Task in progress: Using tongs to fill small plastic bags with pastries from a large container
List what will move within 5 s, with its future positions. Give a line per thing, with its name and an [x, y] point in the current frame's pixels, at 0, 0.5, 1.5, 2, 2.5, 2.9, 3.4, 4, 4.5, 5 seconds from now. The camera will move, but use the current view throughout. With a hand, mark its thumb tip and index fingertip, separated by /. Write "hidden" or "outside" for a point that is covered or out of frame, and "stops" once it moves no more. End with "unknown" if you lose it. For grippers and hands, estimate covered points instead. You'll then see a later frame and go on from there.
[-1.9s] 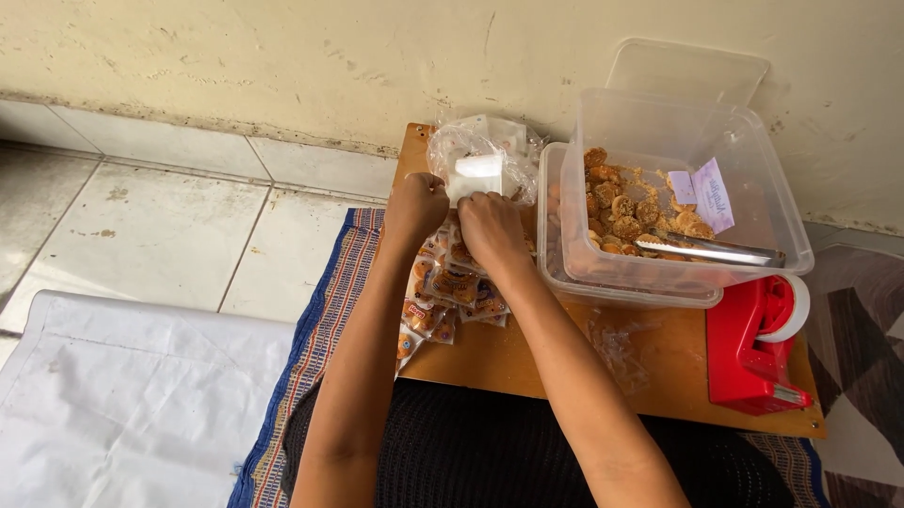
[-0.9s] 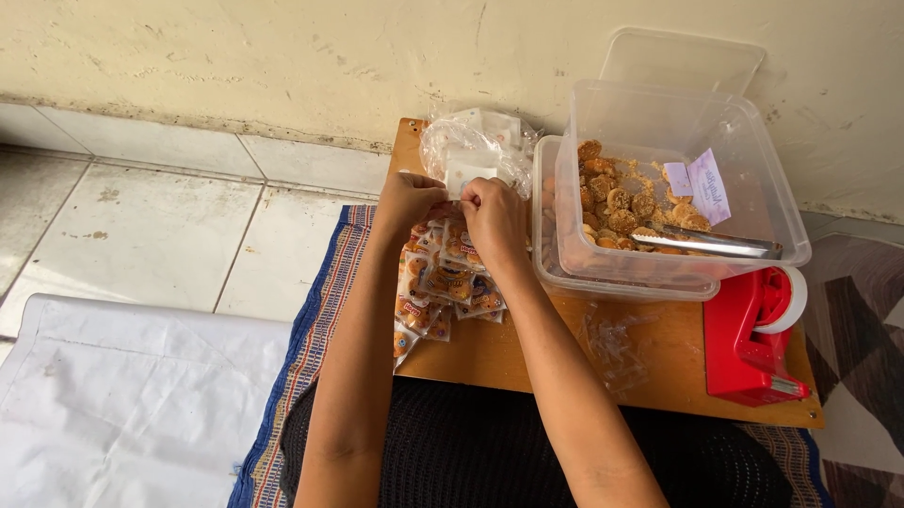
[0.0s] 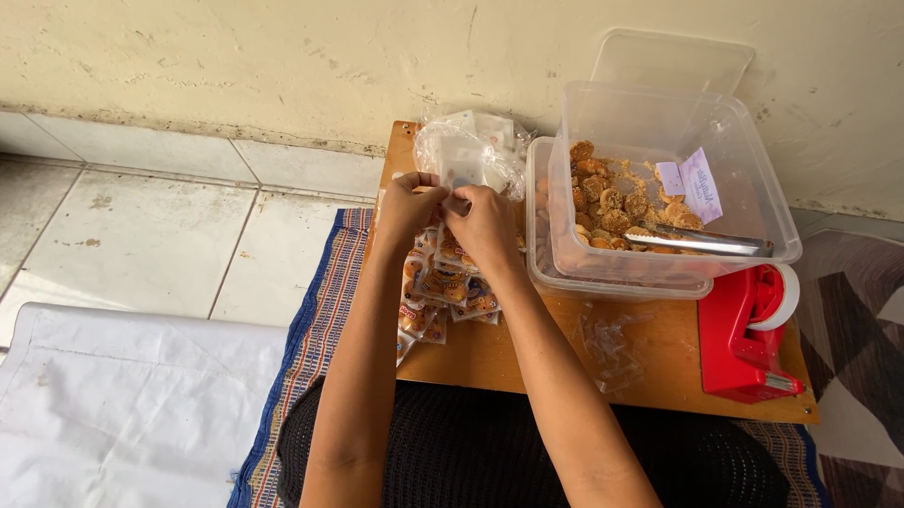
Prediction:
small plastic bag with yellow and blue print: [462, 169] [461, 166] [454, 166] [461, 157] [474, 142] [475, 147] [468, 156] [452, 167] [488, 271] [556, 303]
small plastic bags with blue cartoon print: hidden hidden [432, 168] [426, 162] [451, 198] [464, 199] stops
left hand: [441, 193]/[438, 185] [463, 201]/[462, 198] [431, 164]/[425, 167] [422, 162]/[417, 162] [437, 192]/[431, 180] [425, 159]/[435, 154] [435, 158]/[433, 165] [408, 145]/[418, 153] [469, 275]/[465, 266] [534, 328]/[526, 326]
right hand: [440, 204]/[449, 199] [472, 175]/[462, 185] [469, 163]/[469, 163] [481, 155]/[481, 148] [497, 140]/[498, 131] [499, 142]/[497, 138] [496, 150]/[493, 141] [482, 154]/[476, 150] [496, 245]/[488, 230] [579, 316]/[598, 285]

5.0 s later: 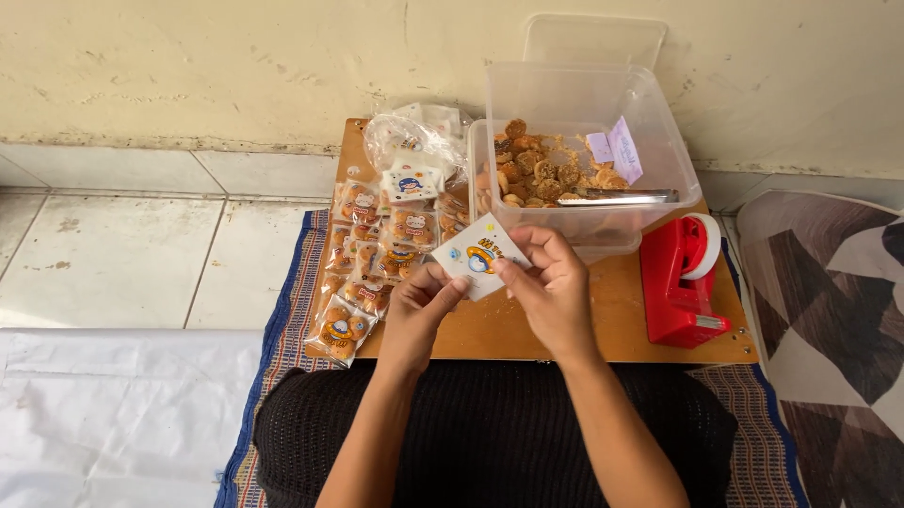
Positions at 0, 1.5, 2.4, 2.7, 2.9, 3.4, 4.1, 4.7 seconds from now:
small plastic bag with yellow and blue print: [480, 257] [489, 294] [482, 283] [487, 284] [487, 285] [487, 285] [501, 269] [511, 275]
metal tongs: [619, 198] [619, 198] [612, 175] [613, 176] [609, 178] [607, 179] [643, 142] [609, 193]
small round pastry: hidden hidden hidden hidden hidden [576, 196] [573, 163] [545, 226]
left hand: [465, 284]/[460, 284] [489, 290]/[489, 285] [474, 288]/[480, 284] [480, 286]/[487, 284] [481, 287]/[485, 289] [480, 287]/[485, 286] [491, 275]/[498, 279] [505, 281]/[506, 278]
right hand: [495, 263]/[512, 234] [607, 167]/[600, 162] [635, 185]/[598, 141] [623, 185]/[595, 174] [616, 190]/[592, 180] [617, 188]/[593, 185] [657, 159]/[632, 135] [636, 200]/[606, 193]

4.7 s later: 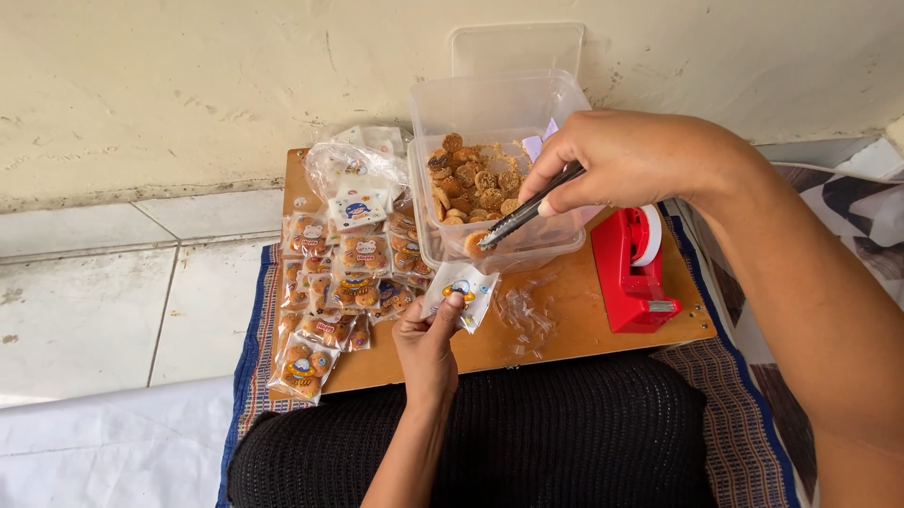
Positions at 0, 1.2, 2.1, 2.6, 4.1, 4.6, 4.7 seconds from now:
small plastic bag with yellow and blue print: [460, 294] [461, 288] [449, 292] [430, 299] [435, 289] [453, 279] [458, 280]
metal tongs: [533, 206] [498, 254] [507, 233] [517, 177] [511, 199] [534, 159] [538, 164]
small round pastry: [477, 246] [468, 296] [458, 307] [443, 315] [451, 306] [466, 293] [470, 294]
small round pastry: hidden hidden hidden hidden [480, 219] [487, 175] [490, 185]
left hand: [454, 301]/[456, 297] [453, 295]/[449, 276] [437, 301]/[436, 291] [429, 317]/[425, 293] [437, 310]/[436, 296] [459, 304]/[452, 283] [463, 305]/[456, 284]
right hand: [558, 210]/[532, 205] [515, 260]/[504, 255] [533, 238]/[515, 234] [533, 181]/[525, 172] [529, 201]/[518, 200] [557, 162]/[543, 149] [564, 168]/[545, 155]

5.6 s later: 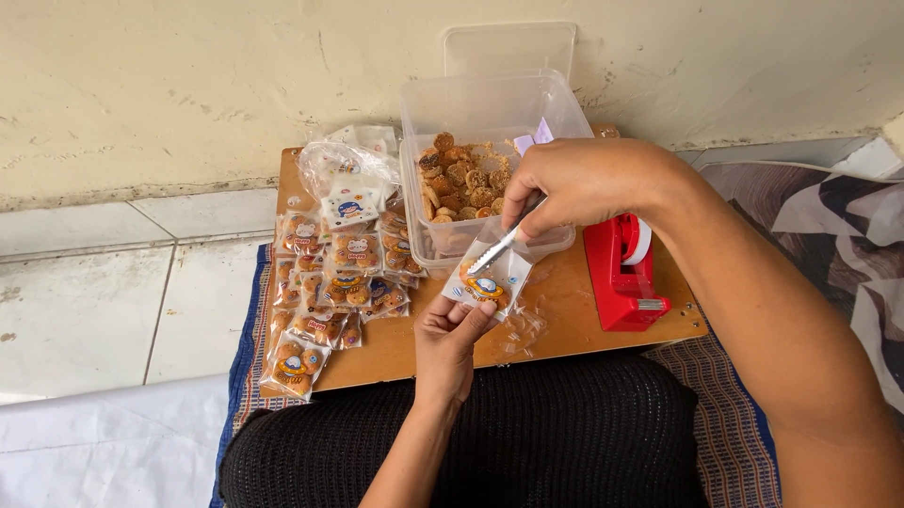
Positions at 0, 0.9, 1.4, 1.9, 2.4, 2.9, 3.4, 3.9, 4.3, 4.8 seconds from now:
small plastic bag with yellow and blue print: [486, 279] [488, 282] [454, 295] [420, 305] [430, 308] [438, 304] [442, 297] [460, 280] [457, 278] [455, 288]
metal tongs: [510, 237] [507, 240] [545, 174] [519, 186] [511, 183] [512, 187] [527, 166] [537, 175] [516, 216] [507, 233]
small round pastry: [496, 298] [498, 298] [468, 307] [435, 317] [447, 322] [454, 319] [457, 310] [475, 294] [472, 290] [468, 302]
small round pastry: [472, 271] [466, 286] [440, 303] [408, 313] [418, 317] [425, 313] [428, 306] [445, 288] [441, 287] [439, 296]
small round pastry: hidden hidden hidden hidden hidden [491, 217] [485, 193] [480, 210] [477, 256] [473, 275]
left hand: [493, 308]/[476, 283] [494, 306]/[479, 282] [456, 315]/[448, 292] [421, 322]/[420, 307] [432, 328]/[430, 308] [438, 324]/[437, 306] [442, 316]/[438, 303] [460, 302]/[458, 281] stops
right hand: [526, 242]/[516, 236] [533, 250]/[522, 242] [566, 181]/[555, 168] [538, 193]/[520, 176] [532, 186]/[512, 168] [535, 193]/[513, 183] [543, 174]/[532, 164] [562, 180]/[541, 169] [543, 216]/[525, 213] [529, 238]/[517, 234]

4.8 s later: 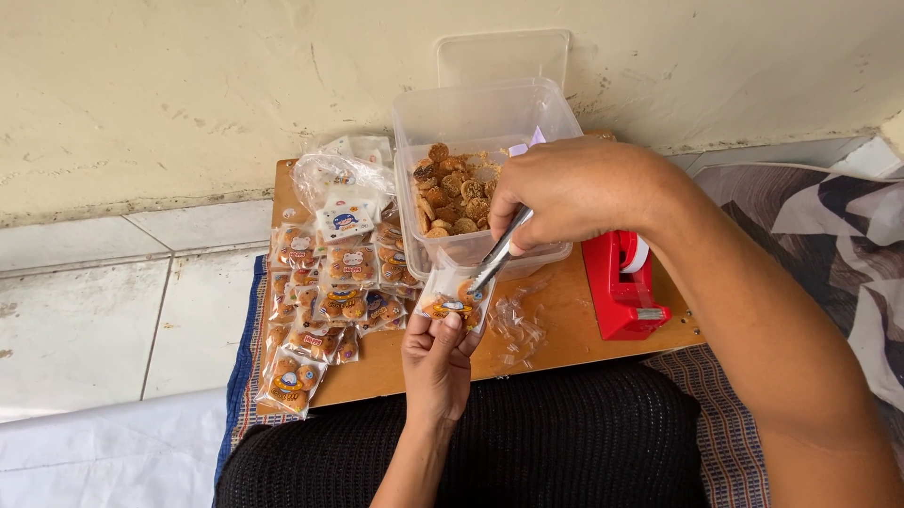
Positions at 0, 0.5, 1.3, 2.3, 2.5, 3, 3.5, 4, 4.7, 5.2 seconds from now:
small plastic bag with yellow and blue print: [452, 301] [450, 302] [414, 302] [417, 302] [418, 303] [419, 302] [439, 298] [452, 292] stops
metal tongs: [503, 247] [503, 229] [500, 185] [499, 180] [494, 183] [490, 189] [516, 162] [525, 176] [509, 224] [520, 227]
small round pastry: [466, 315] [463, 319] [428, 320] [430, 321] [431, 322] [433, 321] [453, 316] [463, 311] stops
small round pastry: [436, 309] [433, 310] [399, 310] [402, 311] [403, 312] [404, 310] [424, 306] [436, 299] stops
small round pastry: [469, 291] [463, 291] [416, 294] [417, 295] [418, 296] [419, 295] [442, 290] [456, 283] [468, 288] [477, 289]
small round pastry: hidden hidden hidden hidden hidden [466, 219] [467, 193] [471, 207] [458, 267] [472, 268]
left hand: [451, 316]/[449, 295] [437, 315]/[445, 297] [400, 316]/[409, 306] [403, 316]/[411, 299] [404, 315]/[412, 300] [405, 314]/[414, 301] [427, 311]/[434, 294] [448, 311]/[444, 288] [446, 305]/[457, 298] [446, 307]/[450, 290]
right hand: [526, 252]/[513, 248] [529, 234]/[511, 227] [523, 190]/[508, 181] [535, 171]/[502, 175] [521, 182]/[495, 173] [512, 183]/[490, 185] [531, 176]/[516, 161] [550, 184]/[530, 170] [531, 233]/[512, 222] [545, 232]/[526, 226]

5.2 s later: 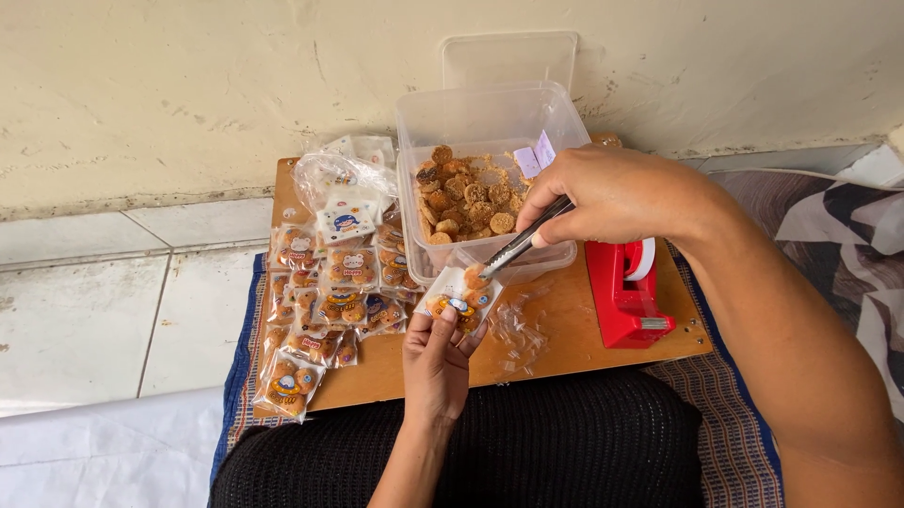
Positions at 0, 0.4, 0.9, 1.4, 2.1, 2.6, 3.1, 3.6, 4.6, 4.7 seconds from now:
small plastic bag with yellow and blue print: [459, 298] [468, 301] [469, 300] [442, 299] [426, 303] [431, 302] [441, 305] [462, 316] [453, 322] [452, 322]
metal tongs: [525, 238] [510, 247] [503, 244] [541, 200] [528, 211] [518, 219] stops
small round pastry: [469, 319] [478, 320] [479, 320] [455, 320] [440, 322] [444, 323] [455, 322] hidden hidden hidden
small round pastry: [439, 305] [447, 305] [450, 307] [425, 309] [412, 313] [415, 312] [425, 315] hidden hidden hidden
small round pastry: [479, 296] [488, 298] [487, 296] [458, 296] [440, 299] [446, 300] [456, 302] [476, 313] hidden hidden
small round pastry: [475, 277] [461, 286] [456, 288] [428, 288] [411, 293] [417, 293] [426, 298] [448, 311] hidden hidden
left hand: [447, 315]/[451, 297] [455, 316]/[458, 302] [459, 313]/[458, 295] [431, 315]/[432, 303] [414, 319]/[414, 305] [418, 319]/[417, 304] [430, 321]/[429, 304] [448, 322]/[437, 298] [433, 355]/[445, 348] [438, 354]/[444, 348]
right hand: [550, 241]/[530, 234] [532, 251]/[516, 247] [529, 249]/[512, 241] [549, 211]/[551, 201] [501, 228]/[534, 214] [491, 181]/[543, 197] [483, 301]/[485, 273] [479, 308]/[476, 292] [479, 337]/[470, 339] [483, 334]/[469, 339]

